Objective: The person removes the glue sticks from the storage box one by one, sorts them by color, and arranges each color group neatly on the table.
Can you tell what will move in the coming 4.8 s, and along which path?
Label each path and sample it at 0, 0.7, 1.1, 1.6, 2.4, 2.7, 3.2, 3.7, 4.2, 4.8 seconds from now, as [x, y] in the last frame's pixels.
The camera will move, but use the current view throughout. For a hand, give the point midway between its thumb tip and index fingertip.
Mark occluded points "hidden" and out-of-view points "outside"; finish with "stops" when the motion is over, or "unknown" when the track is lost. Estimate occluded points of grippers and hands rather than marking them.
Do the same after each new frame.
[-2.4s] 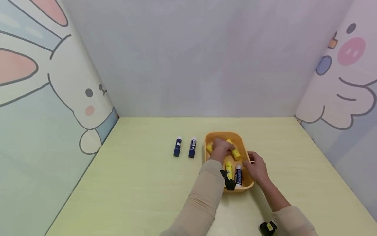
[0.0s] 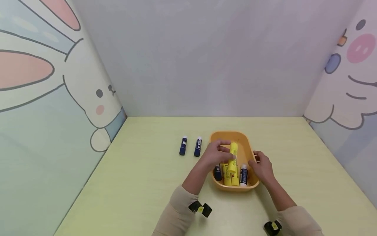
yellow glue stick: [233, 158] [214, 165] [203, 172] [198, 175] [194, 175] [195, 176] [195, 176] [194, 171] stops
left hand: [235, 151] [213, 159] [202, 165] [197, 169] [195, 170] [196, 171] [195, 170] [193, 169] [193, 163] [204, 152]

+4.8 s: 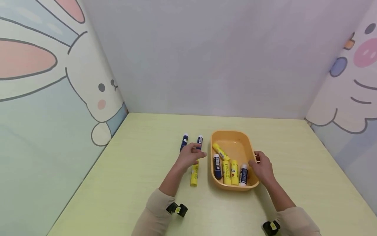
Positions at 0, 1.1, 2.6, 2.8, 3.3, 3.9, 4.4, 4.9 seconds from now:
yellow glue stick: [221, 151] [221, 151] [231, 145] [231, 145] [234, 143] [237, 147] [239, 149] [241, 150]
left hand: [204, 151] [226, 142] [229, 140] [227, 139] [227, 139] [228, 140] [235, 143] [240, 147]

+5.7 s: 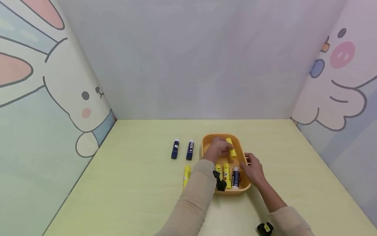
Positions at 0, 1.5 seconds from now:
yellow glue stick: [232, 148] [221, 155]
left hand: [232, 145] [224, 150]

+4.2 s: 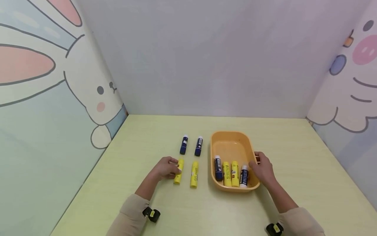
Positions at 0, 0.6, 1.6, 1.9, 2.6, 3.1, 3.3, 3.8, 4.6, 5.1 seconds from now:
left hand: [179, 169] [179, 169] [183, 163] [191, 159] [211, 155] [222, 151] [225, 149] [231, 147] [235, 150] [237, 155]

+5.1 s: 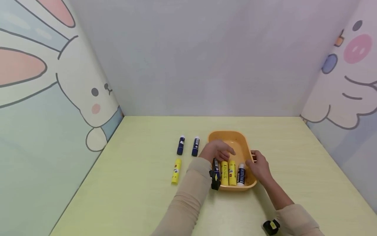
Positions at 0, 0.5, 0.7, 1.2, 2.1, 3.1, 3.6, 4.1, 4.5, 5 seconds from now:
yellow glue stick: [232, 172] [232, 172] [232, 172] [232, 172] [234, 172] [236, 169] [235, 162] [228, 158] [218, 159] [203, 162]
left hand: [234, 154] [238, 154] [238, 152] [240, 154] [239, 162] [242, 166] [240, 157] [233, 154] [222, 152] [208, 155]

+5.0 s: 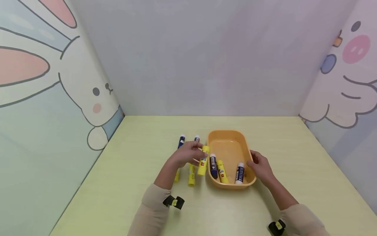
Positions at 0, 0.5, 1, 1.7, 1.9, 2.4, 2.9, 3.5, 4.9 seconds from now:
yellow glue stick: [203, 161] [192, 161] [178, 164] [168, 164] [164, 163] [158, 161] [159, 165] [160, 167] [161, 171]
left hand: [207, 153] [195, 154] [180, 156] [170, 157] [165, 156] [158, 155] [161, 160] [161, 162] [171, 151]

